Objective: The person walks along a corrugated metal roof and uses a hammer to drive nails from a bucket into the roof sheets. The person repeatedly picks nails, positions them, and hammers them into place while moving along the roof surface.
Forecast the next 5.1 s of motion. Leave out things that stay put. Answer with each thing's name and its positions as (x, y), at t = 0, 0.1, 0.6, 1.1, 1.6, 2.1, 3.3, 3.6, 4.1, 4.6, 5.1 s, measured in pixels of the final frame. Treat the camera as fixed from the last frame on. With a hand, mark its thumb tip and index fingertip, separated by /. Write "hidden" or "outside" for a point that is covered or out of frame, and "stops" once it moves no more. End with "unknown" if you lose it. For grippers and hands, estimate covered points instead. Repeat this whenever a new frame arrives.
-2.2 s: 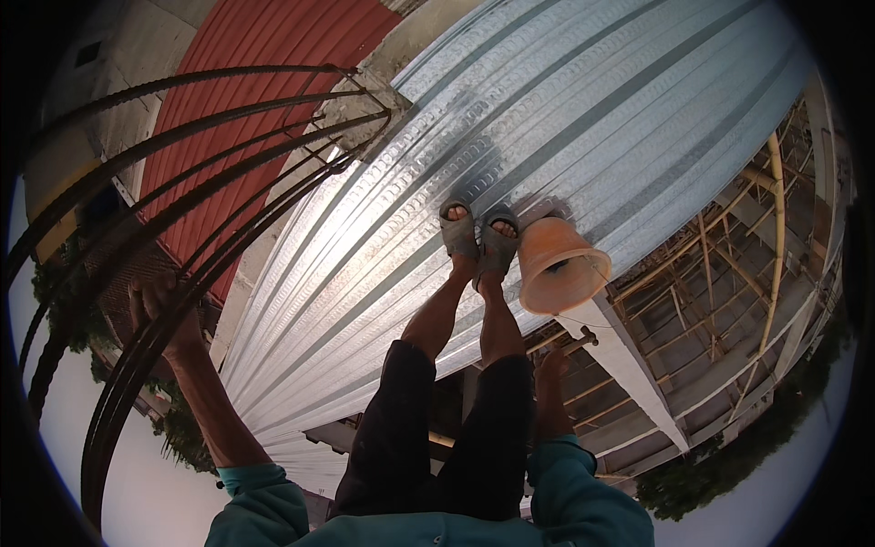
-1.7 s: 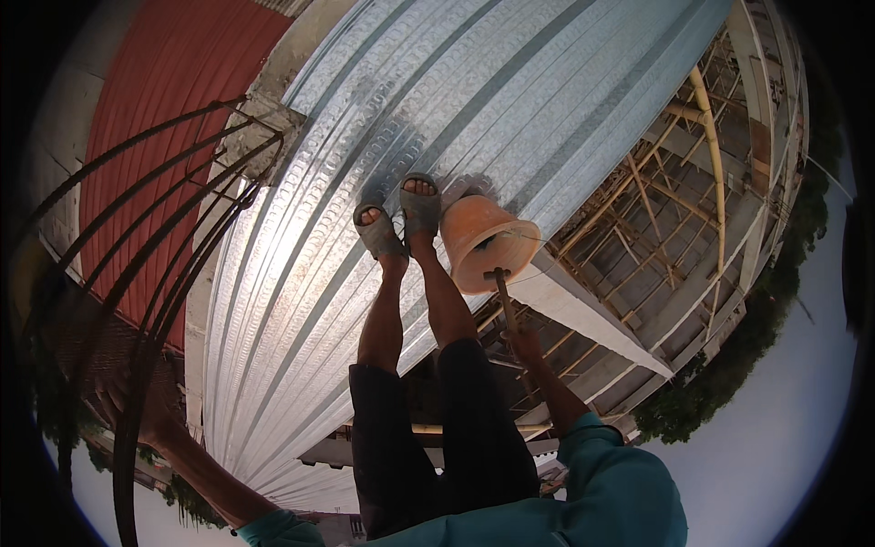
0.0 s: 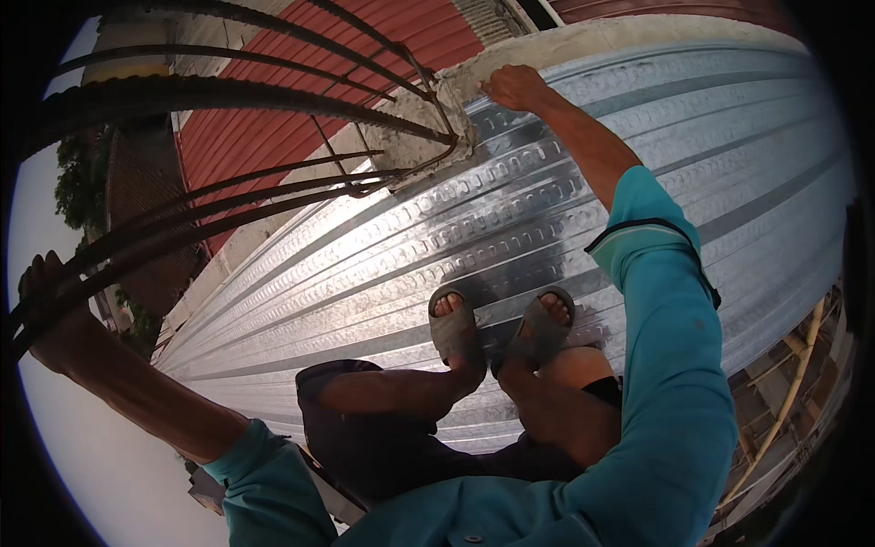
wooden-handled hammer: hidden hidden hidden hidden hidden (553, 424) (553, 424) (553, 424) (565, 445) (527, 377) (490, 291)
left hand: (45, 285)/(39, 282) (45, 292)/(41, 294) (42, 325)/(37, 329) (36, 307)/(42, 280) unknown
right hand: (482, 90)/(498, 91) (479, 101)/(498, 97) (481, 103)/(500, 85) (503, 175)/(518, 155) (507, 177)/(520, 155) (507, 157)/(527, 145) (557, 454)/(571, 458) (551, 429)/(566, 431) (533, 467)/(546, 457) (486, 392)/(499, 389) (483, 327)/(500, 312)

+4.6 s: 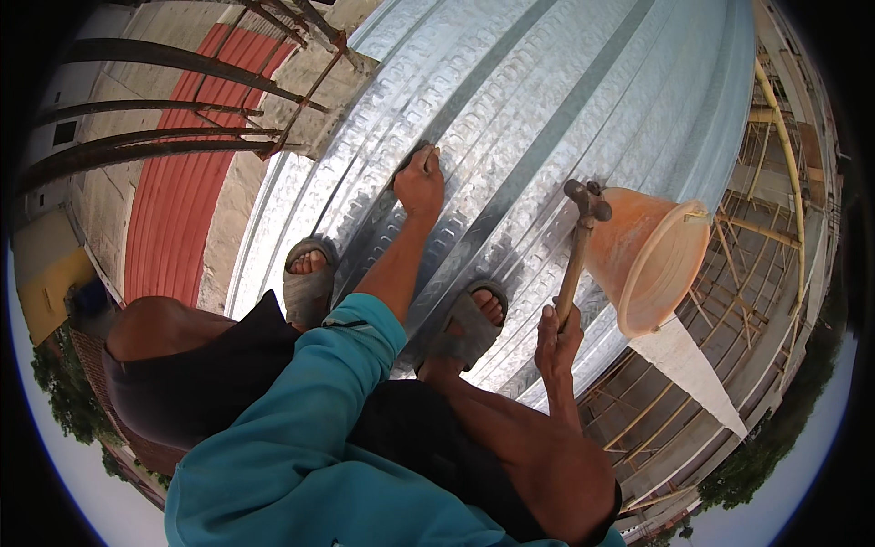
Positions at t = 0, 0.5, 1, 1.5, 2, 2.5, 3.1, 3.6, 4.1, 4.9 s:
wooden-handled hammer: (577, 253) (473, 184) (475, 184) (487, 190) (500, 164) (468, 194) (444, 195) (458, 186) (476, 172) (483, 171)
left hand: (433, 152)/(430, 148) (437, 152)/(433, 147) (437, 152)/(433, 147) (436, 153)/(432, 149) (431, 88)/(432, 79) (471, 97)/(488, 72) (444, 105)/(473, 83) (435, 100)/(466, 76) stops
right hand: (545, 308)/(555, 300) (492, 239)/(499, 208) (491, 241)/(501, 207) (492, 247)/(507, 216) (493, 219)/(503, 211) (456, 262)/(487, 224) (442, 248)/(457, 217) (448, 235)/(471, 207) (458, 230)/(488, 204) (464, 226)/(495, 202)

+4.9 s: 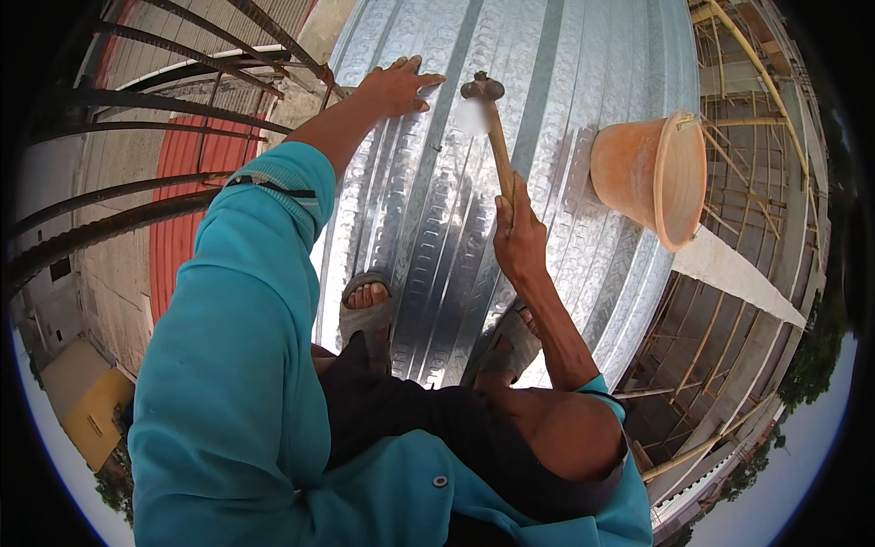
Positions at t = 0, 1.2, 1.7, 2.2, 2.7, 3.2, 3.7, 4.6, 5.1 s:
wooden-handled hammer: (499, 148) (494, 144) (567, 158) (470, 188) (478, 152) (524, 163) (465, 180) (490, 215) (465, 235)
left hand: (422, 106)/(442, 76) (423, 104)/(441, 74) (421, 106)/(440, 76) (427, 108)/(447, 79) (418, 105)/(438, 75) (425, 106)/(443, 76) (426, 103)/(447, 75) (553, 35)/(548, 26) (647, 142)/(644, 141)
right hand: (498, 204)/(517, 173) (492, 200)/(517, 168) (504, 199)/(529, 169) (478, 231)/(488, 210) (478, 209)/(499, 182) (493, 210)/(522, 185) (469, 223)/(483, 204) (491, 267)/(501, 252) (474, 281)/(480, 268)

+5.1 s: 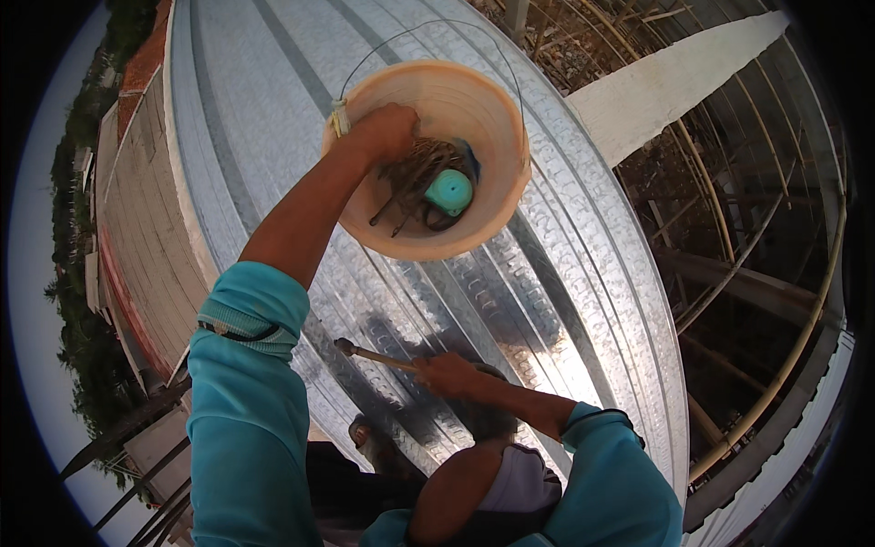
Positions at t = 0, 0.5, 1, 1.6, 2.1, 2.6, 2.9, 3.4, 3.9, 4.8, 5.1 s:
wooden-handled hammer: (380, 358) (385, 343) (388, 338) (407, 324) (411, 318) (338, 369) (342, 385) (332, 399) (322, 419) (318, 432) (320, 427)
small metal nail: hidden hidden (424, 134) (450, 124) (359, 394) (339, 472) (335, 443) (327, 431) (324, 428) (327, 422) (328, 421)
left hand: (406, 137)/(409, 135) (414, 147)/(414, 144) (424, 136)/(421, 139) (436, 147)/(433, 164) (285, 452)/(289, 437) (335, 472)/(338, 470) (337, 444)/(336, 442) (328, 430)/(325, 430) (325, 428)/(324, 425) (333, 426)/(327, 423) (333, 423)/(326, 421)
right hand: (415, 382)/(417, 365) (418, 374)/(421, 359) (419, 371)/(423, 356) (429, 357)/(437, 345) (436, 351)/(441, 335) (367, 367)/(353, 356) (361, 379)/(349, 370) (355, 407)/(346, 391) (342, 429)/(336, 411) (348, 436)/(322, 437) (354, 430)/(325, 433)

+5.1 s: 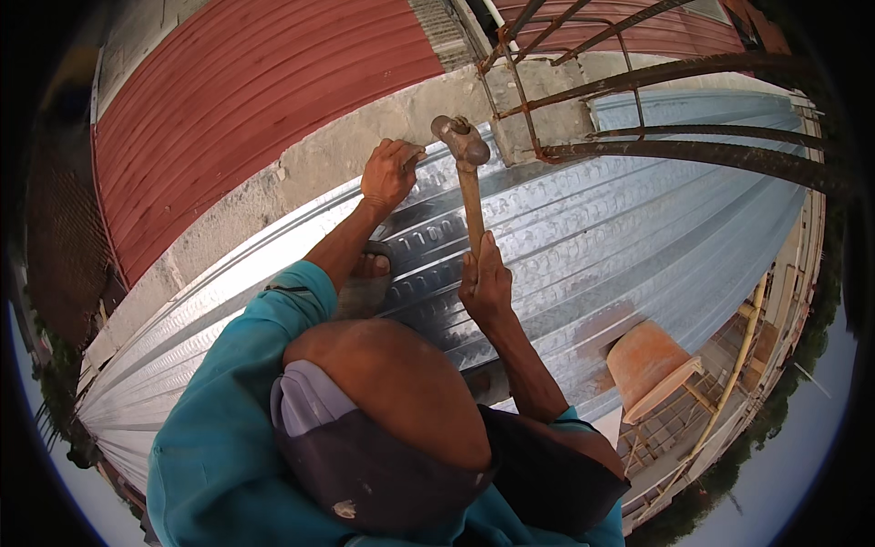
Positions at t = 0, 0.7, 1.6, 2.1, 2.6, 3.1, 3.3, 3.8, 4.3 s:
wooden-handled hammer: (470, 197) (441, 198) (457, 189) (482, 192) (448, 193) (469, 193) (439, 182) (443, 188) (465, 174)
small metal nail: (417, 155) (414, 163) (401, 178) stops
left hand: (412, 160)/(419, 151) (410, 165)/(415, 159) (400, 181)/(395, 178) (400, 176)/(397, 174) stops
right hand: (463, 254)/(481, 225) (454, 255)/(464, 225) (464, 246)/(473, 214) (465, 244)/(484, 215) (462, 244)/(470, 215) (461, 242)/(475, 211) (455, 243)/(465, 212) (460, 240)/(475, 209) (463, 235)/(483, 204)

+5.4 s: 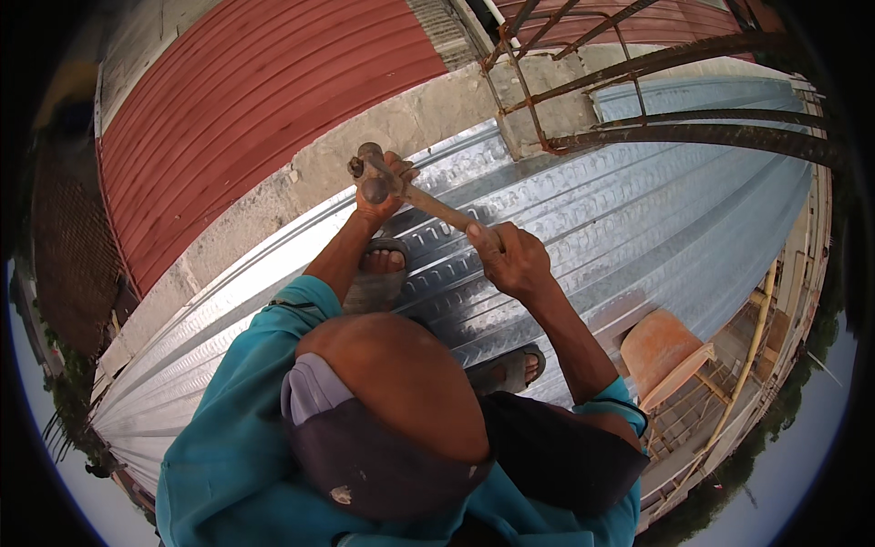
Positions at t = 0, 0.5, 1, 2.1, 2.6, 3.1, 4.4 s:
wooden-handled hammer: (427, 204) (451, 180) (466, 165) (491, 284) (536, 288) (555, 268) (504, 259)
left hand: (415, 172)/(411, 167) (412, 173)/(413, 166) (417, 172)/(413, 168) (402, 170)/(393, 160) (470, 267)/(478, 197) (484, 274)/(504, 223) (511, 261)/(516, 254)
right hand: (490, 236)/(473, 211) (493, 228)/(477, 197) (487, 219)/(495, 187) (493, 325)/(506, 315) (522, 327)/(531, 322) (532, 304)/(536, 305) (651, 329)/(648, 334)

